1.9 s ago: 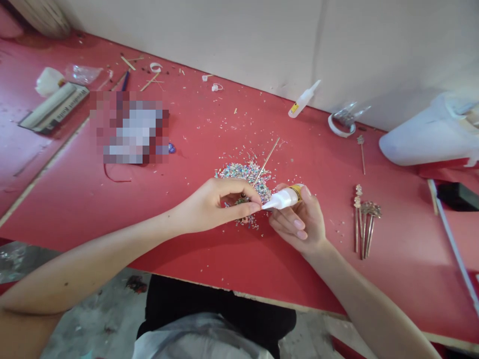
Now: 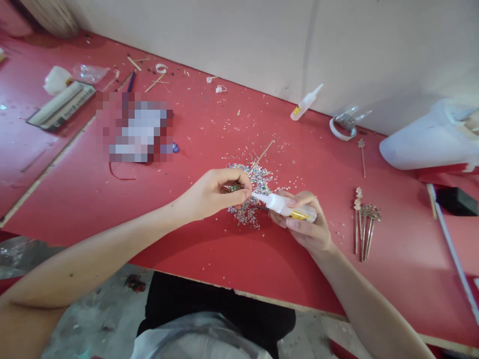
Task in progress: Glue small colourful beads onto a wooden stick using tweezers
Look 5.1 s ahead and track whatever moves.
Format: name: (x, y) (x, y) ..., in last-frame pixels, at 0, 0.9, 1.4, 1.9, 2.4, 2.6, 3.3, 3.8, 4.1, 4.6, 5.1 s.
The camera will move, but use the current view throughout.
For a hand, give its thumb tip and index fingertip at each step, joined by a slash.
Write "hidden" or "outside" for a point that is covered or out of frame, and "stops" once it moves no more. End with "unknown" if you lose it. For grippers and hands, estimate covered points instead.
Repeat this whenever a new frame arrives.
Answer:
white glue bottle with yellow label: (287, 207) (303, 193) (310, 194) (313, 194) (328, 187) (322, 191) (323, 191) (325, 189) (314, 197) (319, 195) (324, 199)
gold hair stick with ornamental head: (249, 173) (251, 182) (255, 214) (297, 238) (292, 232) (288, 233) (271, 197) (269, 188) (267, 195) (264, 204) (267, 213)
left hand: (250, 193)/(248, 198) (249, 201)/(251, 207) (254, 227)/(252, 231) (233, 163)/(226, 167) (278, 259)/(288, 225) (275, 263)/(289, 233) (264, 234)/(277, 210) (252, 212)/(266, 197) (245, 203)/(264, 202) (267, 211)/(263, 204) (269, 248)/(282, 224)
right hand: (289, 223)/(293, 209) (317, 196)/(302, 185) (316, 203)/(312, 185) (319, 201)/(315, 184) (322, 189)/(334, 177) (311, 193)/(327, 180) (312, 196)/(326, 180) (315, 199)/(332, 177) (301, 207)/(317, 183) (313, 204)/(322, 181) (325, 212)/(329, 187)

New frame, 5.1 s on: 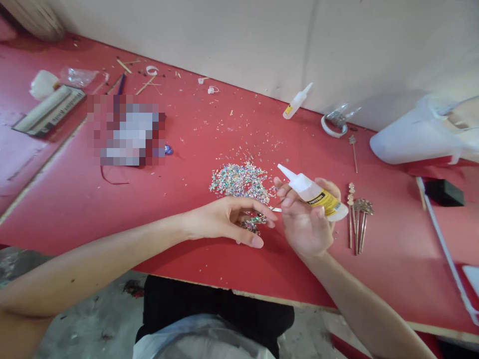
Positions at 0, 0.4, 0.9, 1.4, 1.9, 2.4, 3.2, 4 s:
white glue bottle with yellow label: (315, 195) (303, 188) (283, 204) (337, 175) (310, 200) (297, 199) (296, 197) (296, 208)
gold hair stick with ornamental head: (260, 212) (251, 173) (258, 180) (253, 179) (256, 180) (254, 191) stops
left hand: (263, 247)/(276, 222) (258, 214)/(261, 189) (264, 209)/(262, 212) (258, 211)/(254, 205) (256, 218)/(260, 194) (263, 228)/(263, 201) stops
right hand: (316, 209)/(319, 184) (313, 202)/(304, 176) (281, 220)/(280, 192) (343, 176)/(339, 165) (323, 196)/(302, 190) (301, 193)/(285, 191) (301, 191)/(284, 191) (293, 207)/(286, 198)

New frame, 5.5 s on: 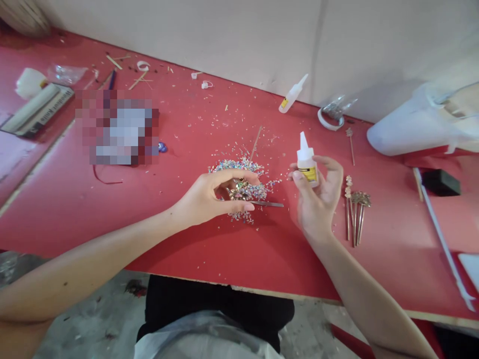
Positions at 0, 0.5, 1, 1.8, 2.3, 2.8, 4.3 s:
white glue bottle with yellow label: (307, 164) (299, 167) stops
gold hair stick with ornamental head: (249, 166) (236, 151) (238, 148) (238, 153) (246, 165) (249, 168) (250, 168)
metal tweezers: (267, 203) (267, 203) (267, 203) (260, 195) (268, 191) (262, 192) (263, 192)
left hand: (255, 208)/(256, 181) (241, 186)/(243, 156) (241, 185)/(245, 158) (243, 193)/(246, 163) (254, 207)/(254, 179) (254, 209)/(256, 185) (252, 210)/(257, 186)
right hand: (293, 175)/(311, 161) (280, 173)/(293, 162) (323, 177)/(339, 165) (259, 203)/(256, 201) (267, 194)/(265, 191) (263, 197)/(261, 195) (263, 197)/(260, 196)

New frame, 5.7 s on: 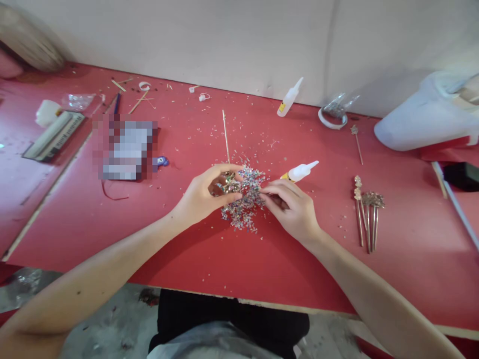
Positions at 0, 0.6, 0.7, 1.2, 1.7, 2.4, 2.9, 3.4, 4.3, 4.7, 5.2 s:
gold hair stick with ornamental head: (228, 158) (227, 155) (227, 156) (247, 178) (253, 187) (252, 186) stops
metal tweezers: (267, 193) (259, 195) (260, 195) (280, 206) (272, 208) (265, 206) stops
left hand: (243, 196)/(241, 171) (240, 193)/(237, 169) (240, 194)/(238, 169) (245, 220)/(253, 191) (244, 229)/(258, 201) stops
right hand: (264, 195)/(260, 194) (256, 196)/(253, 197) (258, 196)/(254, 196) (277, 204)/(275, 205) (273, 210)/(269, 210) (265, 210)/(262, 209) (264, 210)/(261, 209) stops

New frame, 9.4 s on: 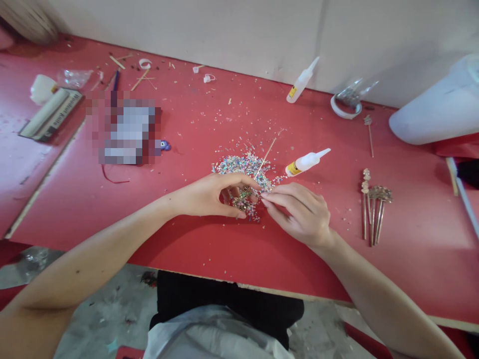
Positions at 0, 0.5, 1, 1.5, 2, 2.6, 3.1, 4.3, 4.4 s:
gold hair stick with ornamental head: (257, 175) (257, 173) (244, 153) (248, 160) (221, 129) (228, 136) (238, 146) (258, 183) (261, 181)
metal tweezers: (266, 195) (267, 195) (278, 187) (275, 189) (268, 189) (275, 185) (281, 189) (272, 199) (272, 200)
left hand: (244, 217)/(258, 190) (245, 217)/(259, 190) (243, 196)/(251, 164) (245, 194)/(255, 164) (235, 166)/(231, 139) (240, 174)/(237, 148) (245, 187)/(245, 165) (245, 211)/(266, 193) (246, 208)/(265, 190)
right hand: (268, 200)/(263, 200) (270, 199)/(265, 198) (275, 191)/(271, 189) (269, 192)/(266, 189) (267, 190)/(262, 190) (272, 189)/(268, 188) (278, 192)/(276, 190) (271, 201)/(268, 201) (271, 201)/(268, 201)

